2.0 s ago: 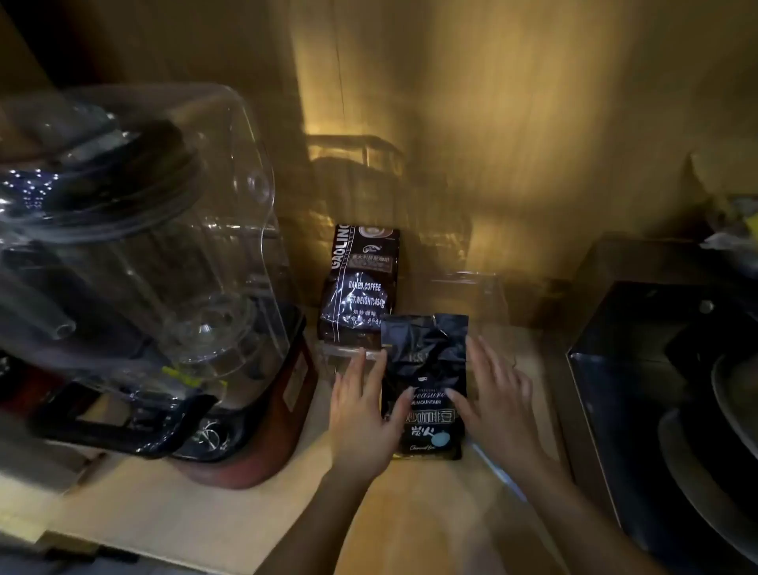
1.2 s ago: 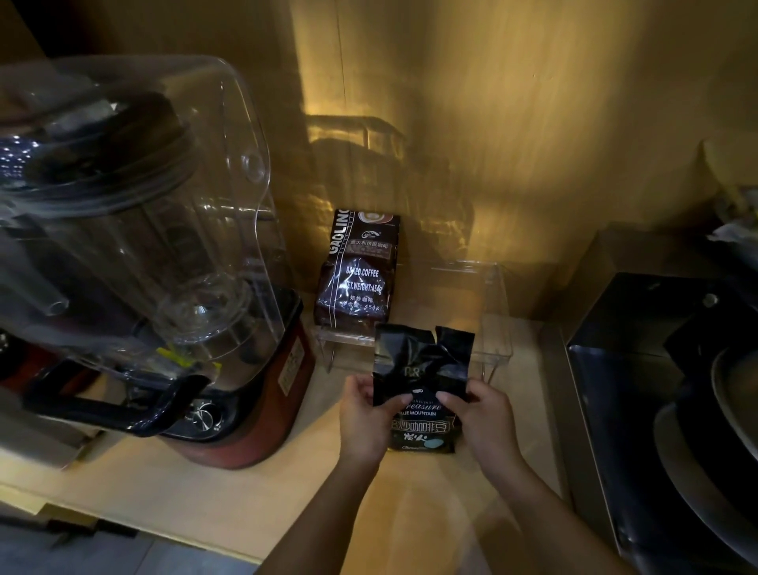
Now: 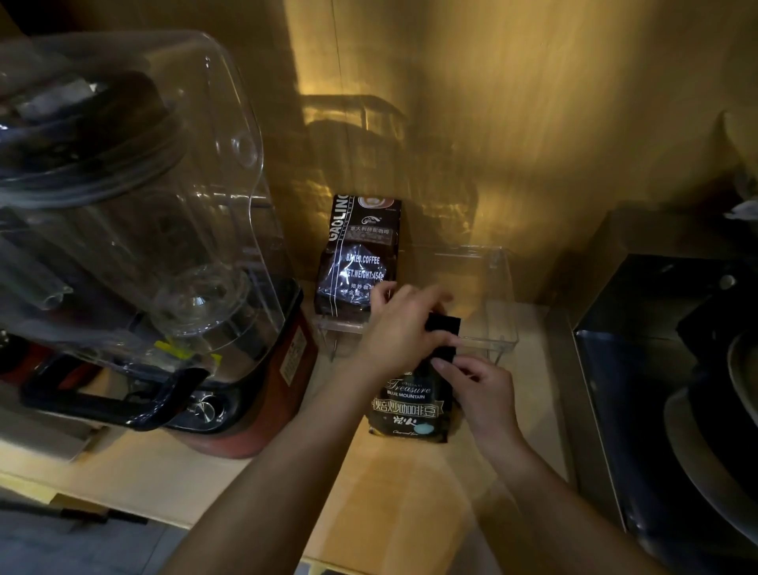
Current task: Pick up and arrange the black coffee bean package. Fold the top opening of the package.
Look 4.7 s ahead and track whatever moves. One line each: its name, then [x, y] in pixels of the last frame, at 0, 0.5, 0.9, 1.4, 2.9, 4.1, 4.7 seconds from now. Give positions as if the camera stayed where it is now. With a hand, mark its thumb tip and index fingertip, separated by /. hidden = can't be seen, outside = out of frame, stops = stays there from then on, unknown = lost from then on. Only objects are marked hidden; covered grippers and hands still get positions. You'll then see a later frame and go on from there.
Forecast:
black coffee bean bag: [413, 382] [410, 379] [432, 362] [432, 370] [417, 363] [419, 386] [415, 380]
left hand: [462, 330]/[454, 292] [457, 324]/[451, 328] [451, 304]/[447, 306] [451, 316]/[445, 318] [395, 332]/[390, 306] [429, 385]/[417, 358] [412, 384]/[407, 362]
right hand: [434, 362]/[435, 369] [434, 390]/[446, 403] [470, 411]/[469, 403] [443, 353]/[430, 338] [439, 337]/[448, 344] [404, 338]/[415, 345] [423, 387]/[427, 371]

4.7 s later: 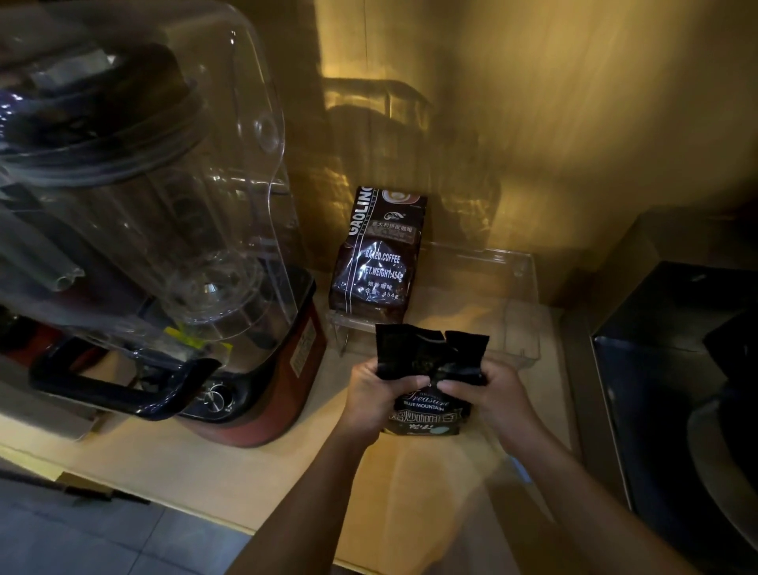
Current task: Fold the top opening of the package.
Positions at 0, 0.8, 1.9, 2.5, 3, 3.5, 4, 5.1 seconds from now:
black coffee bean bag: [429, 379] [427, 382] [426, 387] [426, 401] [434, 413] [423, 427] [428, 421] [420, 411]
left hand: [425, 384]/[420, 360] [405, 378]/[403, 363] [393, 376]/[379, 384] [395, 378]/[403, 370] [426, 389]/[431, 391] [424, 404]/[417, 413] [432, 380]/[433, 392] [402, 374]/[410, 381]
right hand: [437, 387]/[442, 371] [444, 377]/[450, 376] [457, 370]/[469, 379] [457, 390]/[454, 371] [449, 380]/[455, 394] [432, 407]/[444, 411] [438, 384]/[437, 389] [428, 372]/[430, 379]

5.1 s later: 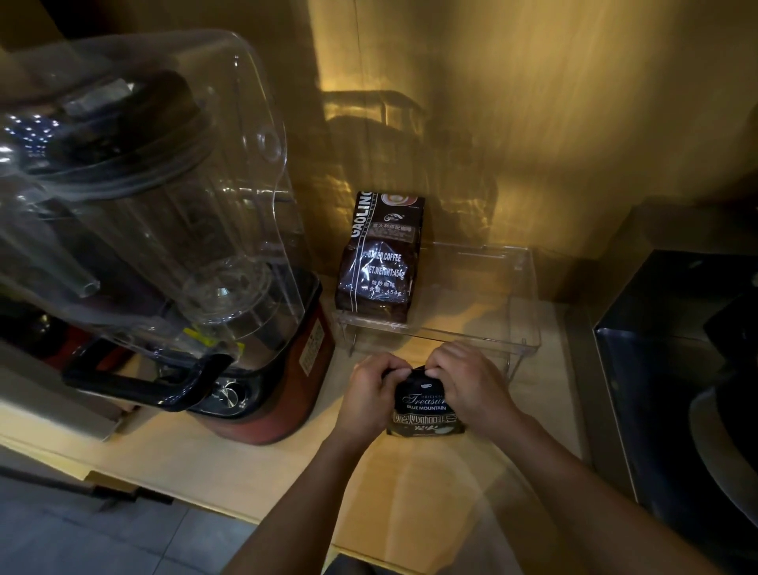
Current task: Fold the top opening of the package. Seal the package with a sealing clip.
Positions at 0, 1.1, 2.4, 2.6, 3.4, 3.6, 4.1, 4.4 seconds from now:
black coffee bean bag: [424, 403] [433, 402] [433, 389] [431, 390] stops
light blue sealing clip: hidden [522, 440] [510, 384] [513, 380] [494, 374] [482, 372] [486, 371] [484, 362]
left hand: [406, 368]/[413, 374] [403, 356]/[399, 369] [433, 355]/[464, 357] [456, 348]/[465, 345] [464, 351]/[464, 365] [455, 353]/[454, 365] [441, 331]/[450, 355] [455, 343]/[452, 359]
right hand: [431, 365]/[433, 372] [453, 365]/[468, 373] [513, 397]/[512, 398] [514, 393]/[513, 390] [497, 384]/[493, 362] [490, 382]/[486, 360] [479, 395]/[478, 381] [499, 384]/[503, 389]

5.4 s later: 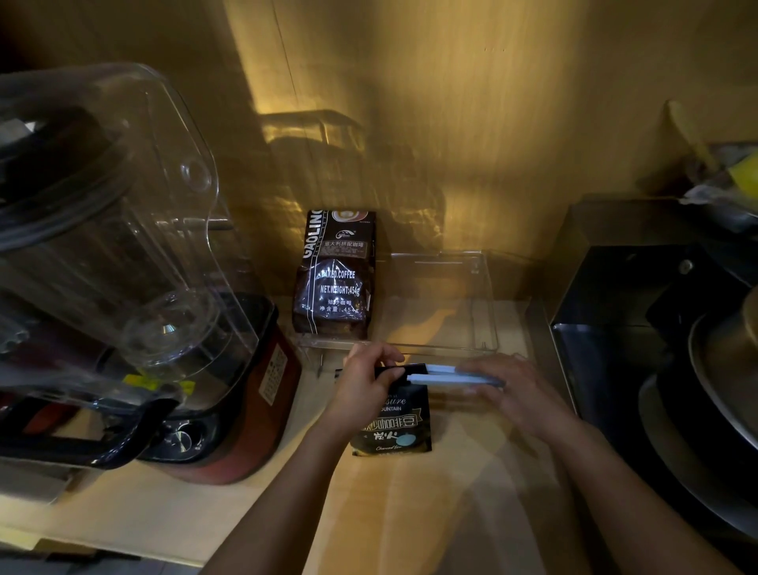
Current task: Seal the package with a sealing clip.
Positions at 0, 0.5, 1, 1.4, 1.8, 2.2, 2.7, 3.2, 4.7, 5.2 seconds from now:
light blue sealing clip: [454, 376] [427, 376] [430, 381] [392, 381] [388, 383] [378, 387] [400, 383] [395, 385] [386, 381] [393, 378]
left hand: [401, 367]/[406, 361] [397, 369]/[408, 370] [394, 374]/[405, 373] [392, 375]/[402, 373] [398, 369]/[403, 369] [401, 374]/[405, 373] [390, 385]/[385, 364] [381, 384]/[375, 369] [377, 380]/[369, 366] [377, 381]/[370, 364]
right hand: [464, 387]/[450, 366] [424, 386]/[431, 377] [444, 385]/[446, 377] [416, 380]/[418, 373] [429, 386]/[430, 375] [403, 391]/[403, 383] [412, 385]/[411, 373] [404, 386]/[407, 371] [391, 381]/[389, 371] [397, 381]/[395, 371]

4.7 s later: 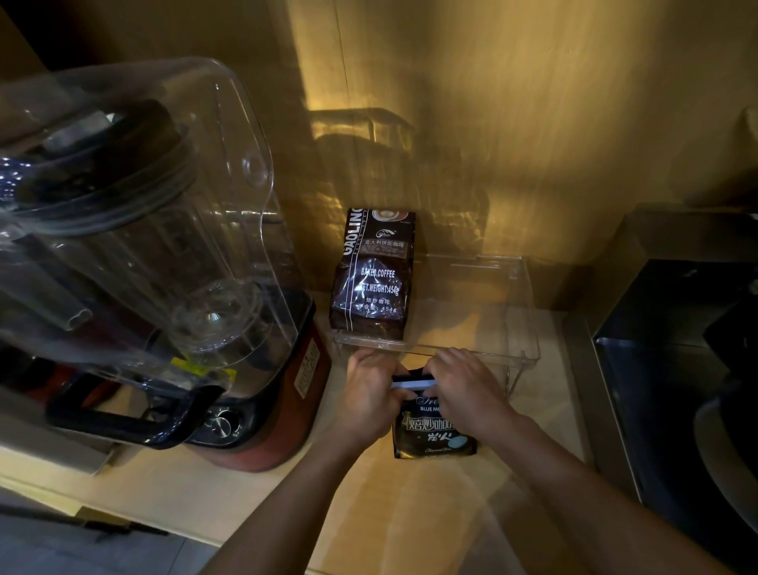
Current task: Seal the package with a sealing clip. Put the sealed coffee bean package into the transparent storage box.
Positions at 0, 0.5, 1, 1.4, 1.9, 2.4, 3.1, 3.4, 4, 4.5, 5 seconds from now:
black coffee bean bag: [432, 416] [435, 417] [437, 418] [436, 415] [437, 415] [438, 412] [455, 344] [471, 263] [465, 274] [470, 240] [470, 230]
light blue sealing clip: [422, 384] [429, 381] [431, 382] [440, 379] [426, 383] [433, 379] [447, 297] [470, 213] [463, 229] [467, 200] [467, 192]
left hand: [413, 382]/[405, 367] [414, 384]/[406, 366] [414, 382]/[400, 376] [416, 377]/[397, 388] [400, 393]/[397, 377] [407, 403]/[403, 402] [406, 320]/[402, 339] [430, 236]/[421, 251] [460, 310]/[426, 272] [462, 270]/[427, 240] [469, 256]/[424, 231]
right hand: [427, 384]/[425, 374] [433, 384]/[431, 374] [423, 385]/[418, 369] [431, 385]/[418, 375] [440, 386]/[439, 366] [466, 389]/[486, 365] [495, 322]/[505, 329] [516, 239]/[527, 251] [481, 324]/[504, 286] [488, 284]/[508, 251] [489, 274]/[511, 239]

